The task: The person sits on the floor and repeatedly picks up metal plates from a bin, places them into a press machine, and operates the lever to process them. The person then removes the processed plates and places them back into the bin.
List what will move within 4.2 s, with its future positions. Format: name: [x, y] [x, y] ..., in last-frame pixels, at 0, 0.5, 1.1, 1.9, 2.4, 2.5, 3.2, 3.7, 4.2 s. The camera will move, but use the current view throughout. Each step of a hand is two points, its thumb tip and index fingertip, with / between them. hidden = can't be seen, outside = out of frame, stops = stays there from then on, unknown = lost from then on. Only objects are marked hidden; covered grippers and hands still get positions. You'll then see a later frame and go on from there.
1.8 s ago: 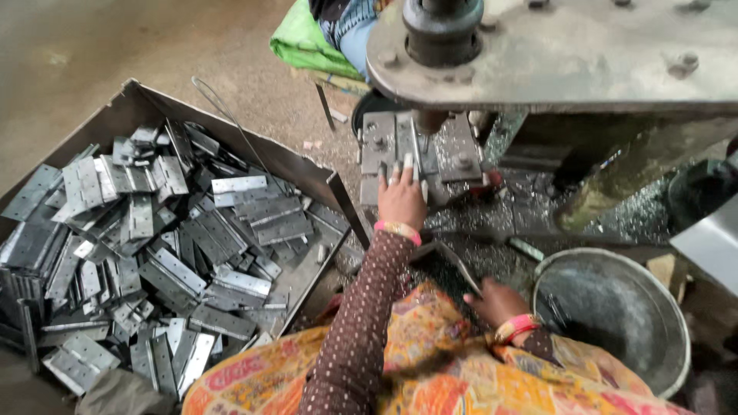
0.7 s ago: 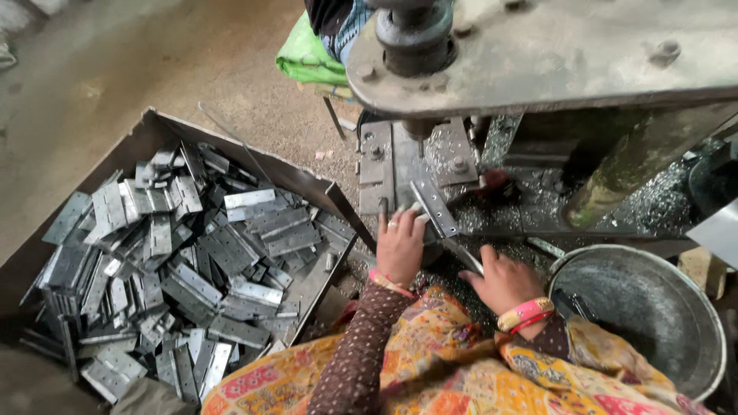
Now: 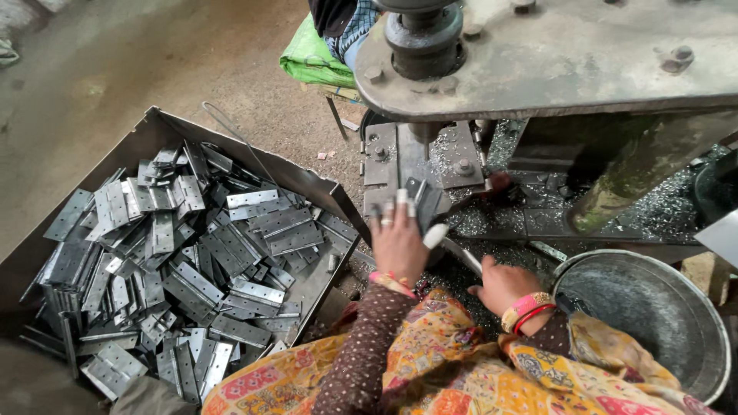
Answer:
bent metal press lever: [461, 254] [469, 276] [471, 276] [472, 260] [475, 265] [474, 259] [482, 263] [489, 263] [472, 266]
steel hinge plate: [420, 202] [419, 187] [412, 169] [414, 161] [414, 154] [414, 147] [414, 138] stops
steel hinge plate: [294, 239] [294, 239] [294, 239] [294, 239] [294, 239] [294, 239] [302, 235] [316, 241] [381, 188]
left hand: [426, 233]/[403, 204] [430, 210]/[417, 206] [423, 203]/[414, 197] [422, 206]/[419, 200] [422, 202]/[419, 199] [421, 189]/[417, 189] [311, 233]/[307, 216] [307, 251]/[313, 242] [381, 215]/[376, 201]
right hand: [472, 287]/[493, 271] [481, 300]/[501, 297] [479, 303]/[499, 296] [476, 288]/[498, 280] [476, 290]/[500, 282] [476, 288]/[500, 281] [496, 297]/[519, 293] [498, 296]/[521, 291] [484, 299]/[505, 292]

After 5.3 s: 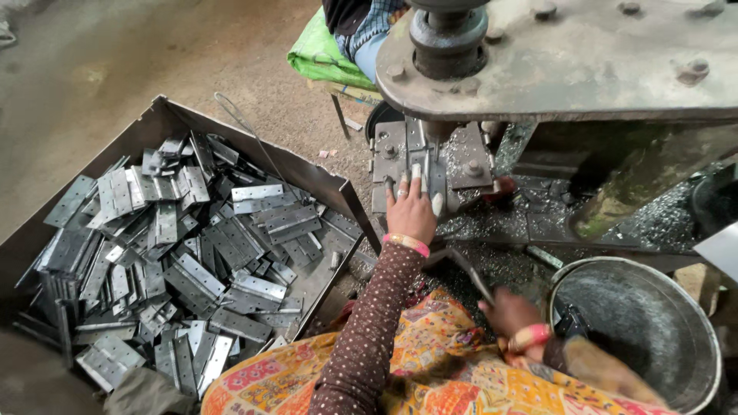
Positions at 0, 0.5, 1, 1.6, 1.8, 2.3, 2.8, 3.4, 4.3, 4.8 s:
steel hinge plate: [426, 175] [422, 171] [423, 155] [424, 144] [426, 144] [449, 209] [411, 188] [426, 175] stops
left hand: [431, 203]/[422, 200] [434, 198]/[423, 206] [428, 199]/[423, 201] [422, 180]/[420, 184] [421, 176]/[420, 177] [435, 231]/[434, 211] [428, 202]/[423, 186] [434, 200]/[421, 194] [423, 203]/[419, 202] [425, 206]/[420, 196]
right hand: [479, 303]/[500, 300] [479, 292]/[501, 286] [476, 288]/[497, 284] [479, 287]/[500, 281] [478, 298]/[497, 298] [473, 285]/[498, 281] [472, 288]/[496, 283] [475, 294]/[493, 291] [474, 293]/[493, 285] [474, 299]/[495, 291]

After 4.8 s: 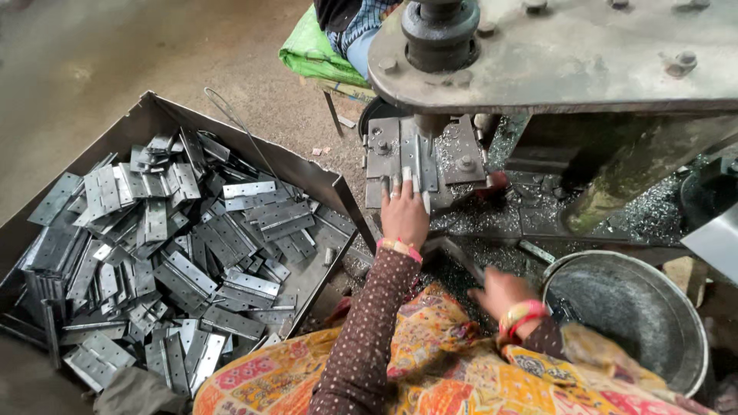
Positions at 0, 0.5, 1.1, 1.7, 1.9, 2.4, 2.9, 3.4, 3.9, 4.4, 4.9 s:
bent metal press lever: [466, 262] [468, 274] [477, 266] [482, 264] [481, 262] [475, 262] [469, 266] [472, 262] [473, 267] [469, 258] [473, 266]
steel hinge plate: [419, 163] [422, 155] [419, 138] stops
steel hinge plate: [284, 219] [284, 219] [284, 219] [299, 234] [307, 239] [309, 249] [339, 197] [428, 193] [425, 184] [424, 185] [425, 169]
left hand: [420, 199]/[414, 190] [424, 199]/[422, 198] [397, 189]/[392, 173] [316, 246]/[304, 229] [313, 257]/[307, 248] [313, 261]/[289, 254] [327, 197]/[321, 179] [435, 222]/[423, 207] [432, 215]/[422, 214] [436, 205]/[419, 202] [429, 201]/[422, 198]
right hand: [470, 292]/[490, 284] [472, 299]/[492, 292] [481, 293]/[503, 289] [492, 297]/[515, 294] [492, 295]/[515, 292] [487, 294]/[509, 291] [479, 297]/[500, 293] [476, 292]/[500, 284] [478, 298]/[500, 289] [472, 290]/[497, 282] [481, 294]/[502, 292]

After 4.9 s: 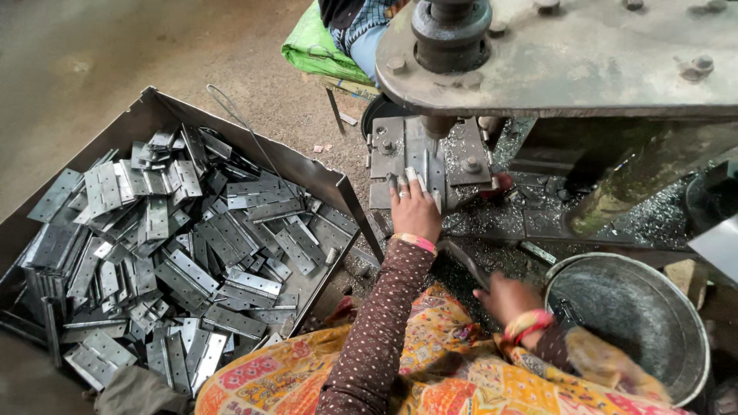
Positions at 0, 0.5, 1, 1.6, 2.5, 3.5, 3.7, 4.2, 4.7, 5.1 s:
steel hinge plate: [424, 168] [423, 162] [426, 153] [424, 145] [449, 206] [425, 181] [426, 175] [425, 175] [422, 161] [423, 159]
left hand: [427, 200]/[420, 197] [428, 194]/[420, 192] [431, 194]/[425, 193] [423, 185]/[419, 187] [437, 214]/[433, 201] [436, 202]/[422, 195] [436, 202]/[423, 203] [433, 204]/[422, 201] [426, 193]/[419, 189] [428, 191]/[423, 179]
right hand: [476, 293]/[497, 291] [475, 281]/[495, 276] [475, 285]/[497, 278] [474, 285]/[497, 278] [467, 276]/[495, 266] [476, 292]/[495, 280] [477, 287]/[497, 279] [475, 295]/[493, 294] [473, 293]/[488, 284] [471, 285]/[492, 277]

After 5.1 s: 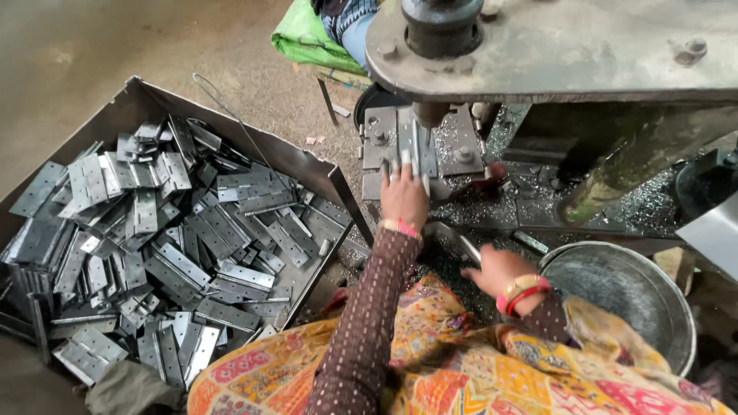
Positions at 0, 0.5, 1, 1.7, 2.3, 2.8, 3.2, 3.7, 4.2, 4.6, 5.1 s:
bent metal press lever: [465, 246] [466, 248] [470, 254] [473, 252] [467, 252] [473, 250] [470, 259] [471, 256] [469, 263] [470, 253] [467, 241]
steel hinge plate: [415, 148] [416, 134] [419, 120] [419, 120] [419, 120] [419, 120] [419, 120] [419, 120] hidden hidden hidden
steel hinge plate: [287, 243] [287, 243] [287, 243] [291, 235] [426, 181] [430, 166] [427, 167] [420, 149] [422, 135] [421, 124] [423, 163]
left hand: [422, 181]/[416, 169] [421, 181]/[416, 182] [411, 173]/[407, 162] [293, 233]/[285, 228] [431, 211]/[407, 182] [441, 190]/[427, 190] [434, 196]/[422, 192] [426, 195]/[421, 187] [426, 180]/[421, 176] [417, 159]/[415, 162] [432, 205]/[426, 196]
right hand: [467, 274]/[487, 265] [468, 277]/[490, 268] [476, 283]/[498, 281] [479, 280]/[500, 277] [472, 284]/[493, 274] [475, 277]/[499, 269] [477, 287]/[497, 280] [477, 292]/[498, 290] [474, 285]/[493, 282] [475, 284]/[495, 281] [469, 262]/[497, 258]

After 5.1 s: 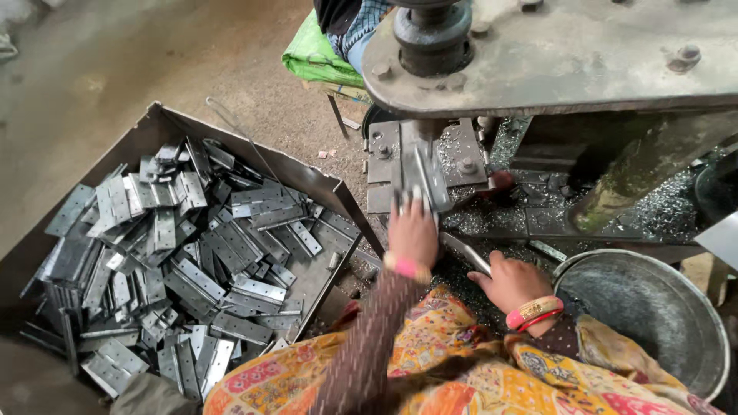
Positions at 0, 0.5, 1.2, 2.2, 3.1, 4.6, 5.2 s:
bent metal press lever: [468, 254] [467, 258] [472, 260] [475, 267] [479, 280] [472, 268] [476, 269]
steel hinge plate: [420, 179] [423, 187] [421, 183] [418, 168] [414, 147] stops
steel hinge plate: [229, 248] [229, 248] [229, 248] [229, 248] [229, 248] [395, 195] [424, 189]
left hand: [432, 219]/[426, 210] [410, 194]/[411, 175] [429, 197]/[419, 192] [421, 202]/[417, 198] [419, 192]/[420, 194] [407, 238]/[400, 213] [438, 213]/[423, 213]
right hand: [471, 275]/[499, 271] [472, 278]/[495, 268] [479, 286]/[500, 276] [479, 297]/[502, 288] [488, 300]/[511, 305] [483, 299]/[507, 295] [483, 298]/[504, 291]

